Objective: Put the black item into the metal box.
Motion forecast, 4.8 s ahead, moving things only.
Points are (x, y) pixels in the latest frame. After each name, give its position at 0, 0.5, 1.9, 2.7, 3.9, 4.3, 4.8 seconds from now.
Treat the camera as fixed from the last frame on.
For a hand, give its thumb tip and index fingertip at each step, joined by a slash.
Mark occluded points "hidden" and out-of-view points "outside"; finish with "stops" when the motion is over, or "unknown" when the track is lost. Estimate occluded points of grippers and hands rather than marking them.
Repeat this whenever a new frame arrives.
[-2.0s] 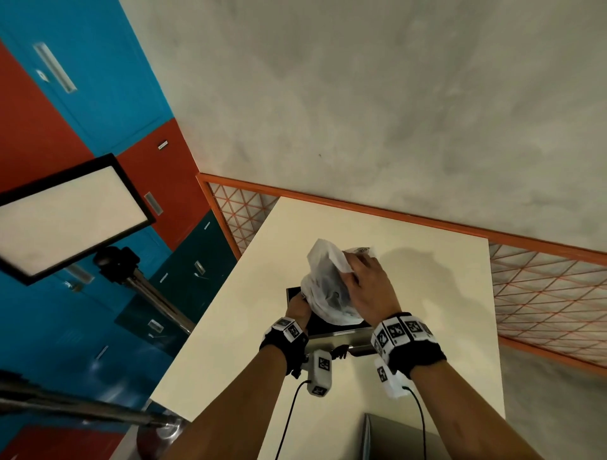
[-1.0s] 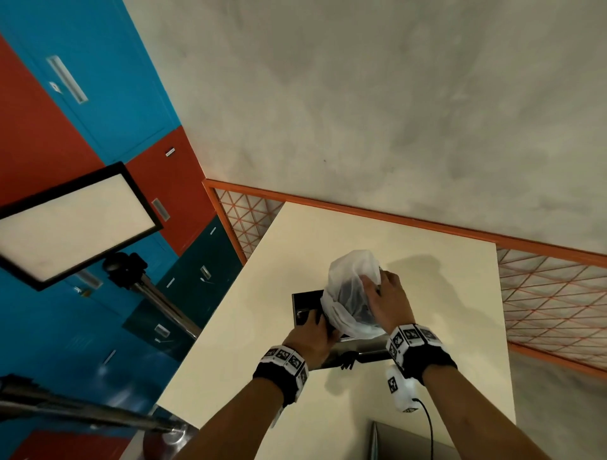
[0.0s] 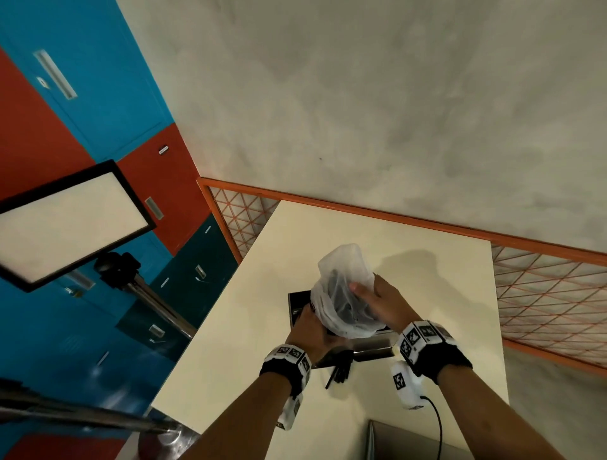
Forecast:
translucent white plastic bag: (344, 292) (349, 296) (365, 289) (352, 290) (350, 297) (351, 297) (361, 291)
large bundle of black straws: (343, 305) (348, 312) (359, 302) (351, 305) stops
left hand: (356, 330)/(339, 293) (342, 323)/(335, 300) (354, 329)/(345, 296) (348, 331)/(331, 294) (344, 334)/(332, 303) (332, 326)/(326, 298) (345, 320)/(337, 300)
right hand: (349, 283)/(352, 283) (358, 283)/(371, 274) (388, 274)/(390, 273) (374, 275)/(370, 270) (363, 290)/(358, 273) (369, 288)/(362, 287) (379, 280)/(371, 278)

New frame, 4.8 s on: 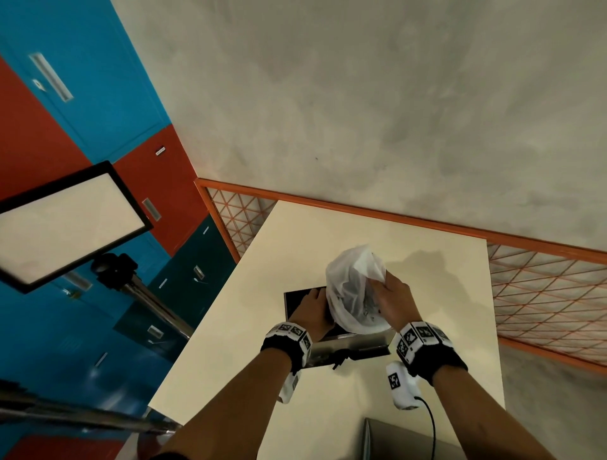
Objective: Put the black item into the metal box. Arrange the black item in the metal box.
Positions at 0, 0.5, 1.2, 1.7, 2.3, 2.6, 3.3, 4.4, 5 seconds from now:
translucent white plastic bag: (356, 289) (364, 259) (294, 294) (235, 356) (236, 362) (241, 366) (236, 353) (244, 355) (244, 355)
large bundle of black straws: (347, 305) (347, 312) (366, 300) (366, 300) (366, 300) (366, 300) (366, 300) (355, 301) (351, 301)
left hand: (341, 319)/(333, 299) (333, 331)/(321, 296) (274, 316)/(278, 302) (197, 379)/(198, 384) (202, 401)/(207, 361) (202, 398)/(210, 375) (238, 356)/(238, 335) (355, 335)/(334, 282) (356, 335)/(334, 285)
right hand: (373, 278)/(365, 277) (388, 248)/(382, 252) (313, 273)/(306, 288) (257, 318)/(263, 327) (248, 386)/(241, 365) (258, 396)/(261, 362) (254, 375)/(252, 366) (376, 313)/(377, 305) (361, 326)/(352, 297)

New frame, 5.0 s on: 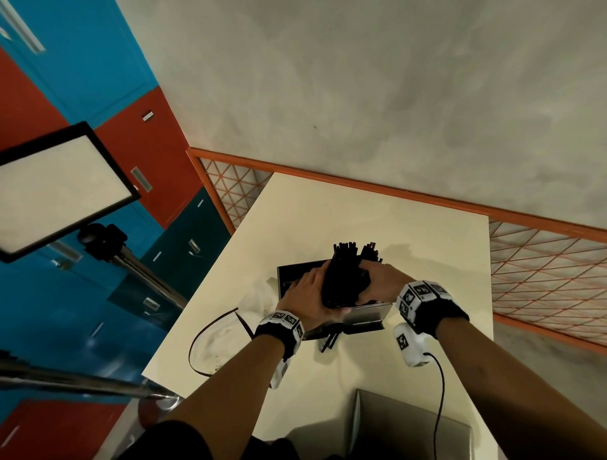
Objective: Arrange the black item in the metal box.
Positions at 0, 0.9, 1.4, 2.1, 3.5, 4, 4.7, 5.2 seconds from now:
left hand: (349, 310)/(329, 259) (347, 309)/(329, 262) (346, 308)/(327, 260) (336, 305)/(331, 267) (351, 307)/(326, 258) (349, 303)/(334, 268) (347, 297)/(328, 256) (345, 304)/(323, 257)
right hand: (355, 301)/(348, 271) (351, 297)/(354, 296) (353, 282)/(345, 278) (372, 275)/(365, 276) (334, 256)/(335, 256) (342, 259)/(341, 263) (390, 258)/(387, 258) (372, 306)/(382, 293)

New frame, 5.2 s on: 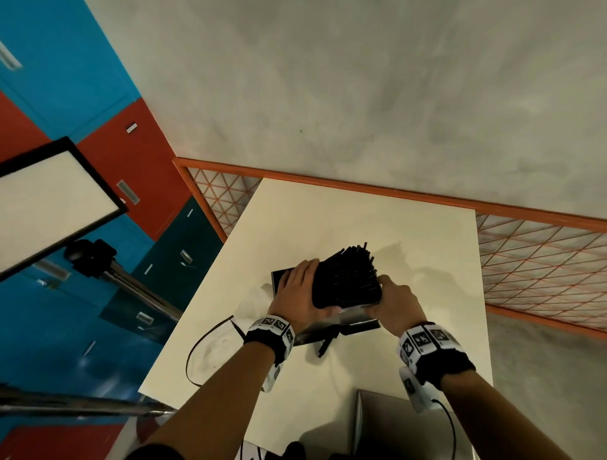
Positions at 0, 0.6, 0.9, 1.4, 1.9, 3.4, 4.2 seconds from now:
large bundle of black straws: (345, 279) (334, 272) (341, 275) stops
left hand: (341, 305)/(316, 259) (330, 295)/(312, 259) (327, 291)/(312, 259) (325, 292)/(311, 259) (327, 299)/(312, 259) (337, 300)/(314, 254) (341, 303)/(323, 258)
right hand: (367, 305)/(377, 292) (340, 285)/(338, 287) (372, 287)/(384, 289) (343, 293)/(355, 280) (342, 286)/(344, 285) (346, 265)/(347, 266) (350, 259)/(353, 249)

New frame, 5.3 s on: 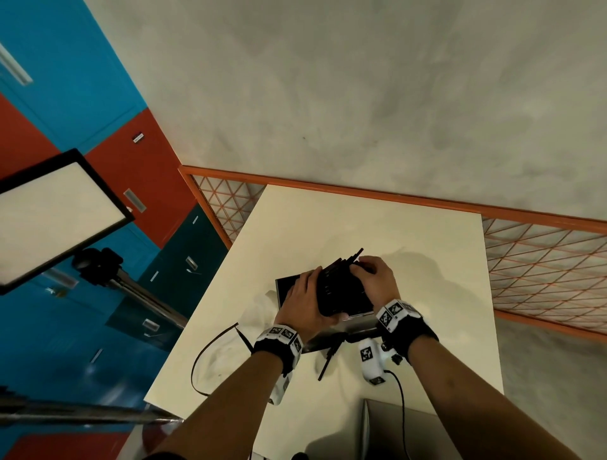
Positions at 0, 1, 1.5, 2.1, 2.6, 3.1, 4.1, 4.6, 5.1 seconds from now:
large bundle of black straws: (341, 287) (341, 287) (352, 281) (344, 287) (348, 288) (348, 275) stops
small bunch of black straws: (331, 355) (331, 355) (331, 355) (331, 355) (331, 355) (327, 352) (322, 348) stops
left hand: (346, 314)/(318, 269) (348, 314)/(321, 268) (350, 308)/(336, 256) (347, 309)/(326, 267) (350, 324)/(324, 268) (343, 308)/(321, 260) (341, 303)/(320, 259) stops
right hand: (351, 266)/(356, 261) (366, 254)/(359, 273) (383, 245)/(373, 262) (365, 263)/(368, 257) (382, 271)/(380, 266) (332, 337)/(335, 347) (327, 329)/(325, 335) (325, 332)/(328, 337) (323, 335)/(325, 330)

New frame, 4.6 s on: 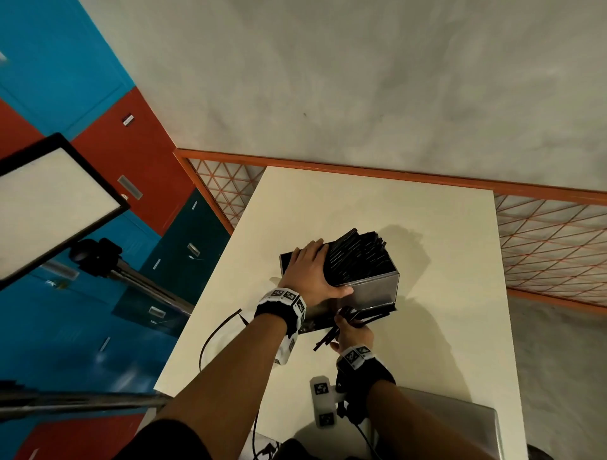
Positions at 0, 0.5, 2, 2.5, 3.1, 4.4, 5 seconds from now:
small bunch of black straws: (334, 331) (334, 332) (335, 336) (332, 348) (325, 377) (380, 236) (340, 254)
left hand: (351, 289)/(327, 243) (350, 289)/(326, 244) (350, 289)/(327, 245) (354, 292)/(329, 246) (353, 300)/(328, 253) (312, 254)/(316, 239) (324, 285)/(327, 254)
right hand: (333, 318)/(337, 323) (332, 321)/(334, 316) (330, 327)/(331, 333) (323, 347)/(325, 355) (312, 376)/(310, 396) (334, 261)/(335, 265) (316, 276)/(320, 272)

